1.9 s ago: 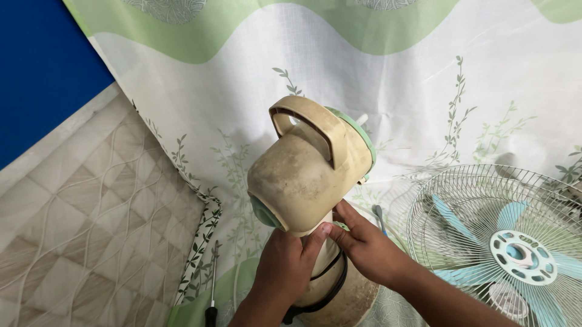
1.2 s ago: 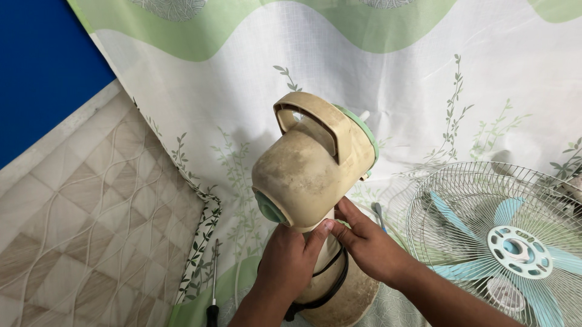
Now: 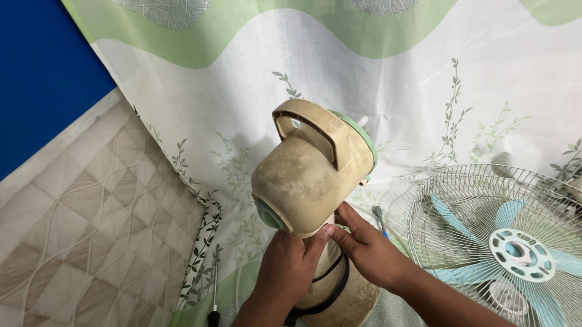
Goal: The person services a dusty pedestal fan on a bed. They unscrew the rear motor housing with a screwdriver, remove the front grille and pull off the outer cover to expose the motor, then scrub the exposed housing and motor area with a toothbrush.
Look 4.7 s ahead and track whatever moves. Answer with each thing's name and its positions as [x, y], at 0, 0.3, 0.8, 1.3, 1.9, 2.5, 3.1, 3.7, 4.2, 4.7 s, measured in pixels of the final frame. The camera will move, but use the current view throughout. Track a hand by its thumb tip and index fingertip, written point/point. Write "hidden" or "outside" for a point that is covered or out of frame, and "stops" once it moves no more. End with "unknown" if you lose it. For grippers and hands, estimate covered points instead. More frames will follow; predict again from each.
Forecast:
left hand: [328, 232]/[321, 223] [328, 231]/[318, 226] [329, 231]/[320, 222] [329, 234]/[318, 225] [330, 232]/[319, 226] [329, 231]/[315, 222] [320, 221]/[302, 218] [311, 229]/[305, 214] [309, 233]/[304, 218] [308, 238]/[296, 226]
right hand: [330, 227]/[325, 196] [332, 226]/[326, 196] [330, 226]/[324, 197] [331, 228]/[322, 196] [330, 228]/[324, 197] [327, 228]/[311, 197] [321, 222]/[310, 207] [320, 228]/[315, 211] [321, 235]/[323, 219] [322, 239]/[329, 228]

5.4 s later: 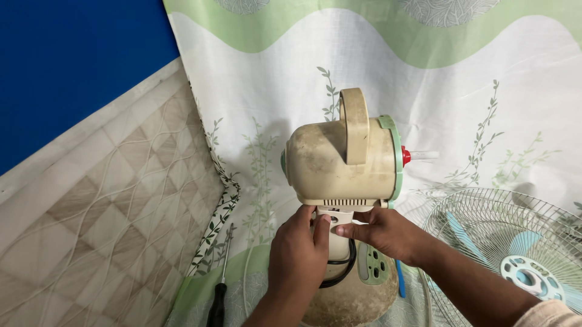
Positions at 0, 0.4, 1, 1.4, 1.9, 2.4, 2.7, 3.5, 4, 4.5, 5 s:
beige fan body with motor and base: [342, 185] [342, 181] [343, 180] [339, 179] [340, 179] [344, 181] [351, 176] [355, 176] [353, 177] [351, 175] [346, 178]
left hand: [326, 219]/[318, 209] [323, 211]/[317, 203] [320, 199]/[318, 198] [320, 202]/[318, 201] [342, 218]/[318, 190] [351, 216]/[326, 195] [345, 208]/[331, 188] [351, 203]/[342, 183] [344, 203]/[339, 182] [338, 200]/[335, 181] [335, 200]/[334, 187]
right hand: [335, 226]/[345, 218] [334, 225]/[330, 207] [328, 219]/[334, 194] [330, 220]/[336, 200] [340, 228]/[335, 210] [343, 220]/[330, 194] [335, 222]/[335, 190] [334, 214]/[352, 193] [333, 217]/[342, 194] [333, 209]/[333, 194] [330, 213]/[337, 192]

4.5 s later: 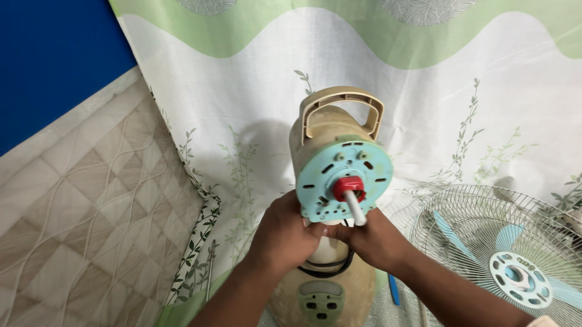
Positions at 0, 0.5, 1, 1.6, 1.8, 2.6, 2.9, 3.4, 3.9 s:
beige fan body with motor and base: [338, 193] [333, 194] [333, 195] [334, 194] [334, 195] [320, 205] stops
blue and grey toothbrush: [392, 280] [392, 280] [392, 280] [384, 250] [383, 249] [397, 248] [405, 244] [406, 237] [410, 238]
left hand: [326, 218]/[321, 196] [322, 218]/[321, 202] [320, 222]/[314, 218] [318, 225]/[306, 231] [318, 225]/[306, 231] [382, 265]/[372, 271] [403, 261]/[384, 261] [412, 267]/[400, 274] [399, 271]/[402, 279]
right hand: [321, 227]/[320, 209] [318, 231]/[324, 207] [363, 271]/[362, 242] [388, 276]/[383, 266] [389, 278]/[383, 268] [384, 297]/[397, 277] [387, 305]/[399, 279] [385, 306]/[385, 290] [385, 305]/[386, 285]

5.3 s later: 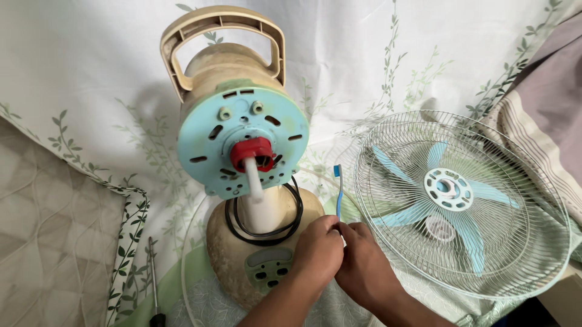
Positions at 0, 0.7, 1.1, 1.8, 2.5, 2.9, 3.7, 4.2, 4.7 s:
blue and grey toothbrush: [339, 204] [348, 213] [360, 233] [374, 249] [226, 267] [137, 292] [130, 305] [131, 305] outside
left hand: [334, 231]/[338, 219] [353, 248]/[345, 227] [363, 286]/[348, 249] outside/[359, 278] outside/[233, 320] outside/[146, 305] outside/[139, 325] outside outside
right hand: [334, 257]/[333, 221] [359, 264]/[351, 233] [384, 300]/[358, 267] [379, 307]/[363, 274] outside/[226, 324] outside outside outside outside/[158, 300]

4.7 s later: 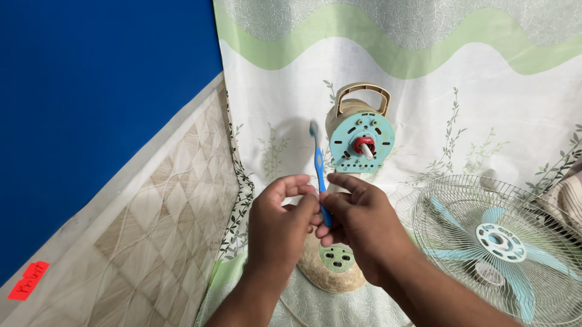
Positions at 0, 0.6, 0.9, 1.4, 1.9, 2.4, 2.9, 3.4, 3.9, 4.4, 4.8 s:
blue and grey toothbrush: [320, 171] [323, 162] [318, 157] [317, 158] [320, 161] [320, 162] [322, 162] [323, 163] [325, 165] [362, 156] [370, 161]
left hand: [313, 195]/[311, 181] [311, 179]/[310, 185] [306, 173]/[303, 176] [306, 180]/[305, 184] [309, 180]/[306, 185] [308, 182]/[307, 187] [313, 181]/[312, 188] [315, 183]/[314, 190] [316, 183]/[314, 191] [353, 171]/[350, 182] [367, 176]/[363, 190]
right hand: [326, 196]/[326, 179] [317, 188]/[311, 184] [308, 181]/[305, 177] [303, 181]/[305, 180] [308, 188]/[308, 185] [307, 189]/[306, 176] [314, 191]/[305, 180] [314, 188]/[308, 179] [318, 190]/[315, 181] [352, 179]/[346, 177] [364, 187]/[349, 182]

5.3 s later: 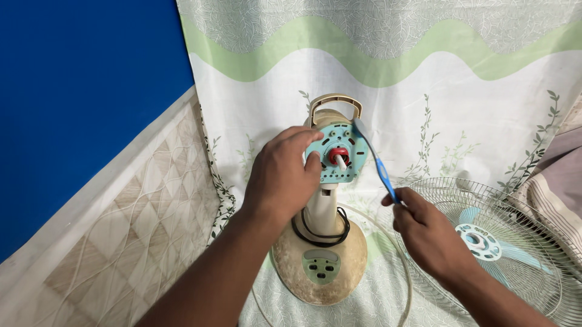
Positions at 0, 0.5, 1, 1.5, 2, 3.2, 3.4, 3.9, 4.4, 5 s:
blue and grey toothbrush: [383, 173] [383, 170] [391, 153] [380, 149] [379, 156] [390, 189] [378, 199] [389, 189] [385, 200] [372, 203]
left hand: [314, 154]/[318, 134] [316, 130]/[336, 121] [314, 129]/[332, 120] [312, 133]/[333, 125] [314, 129]/[331, 122] stops
right hand: [397, 210]/[388, 210] [399, 181]/[405, 192] [417, 163]/[416, 163] [407, 154]/[410, 155] [404, 168]/[406, 176] [411, 202]/[415, 205] [400, 208]/[404, 208] [409, 201]/[412, 201] [404, 210]/[412, 213] [394, 216]/[395, 215]

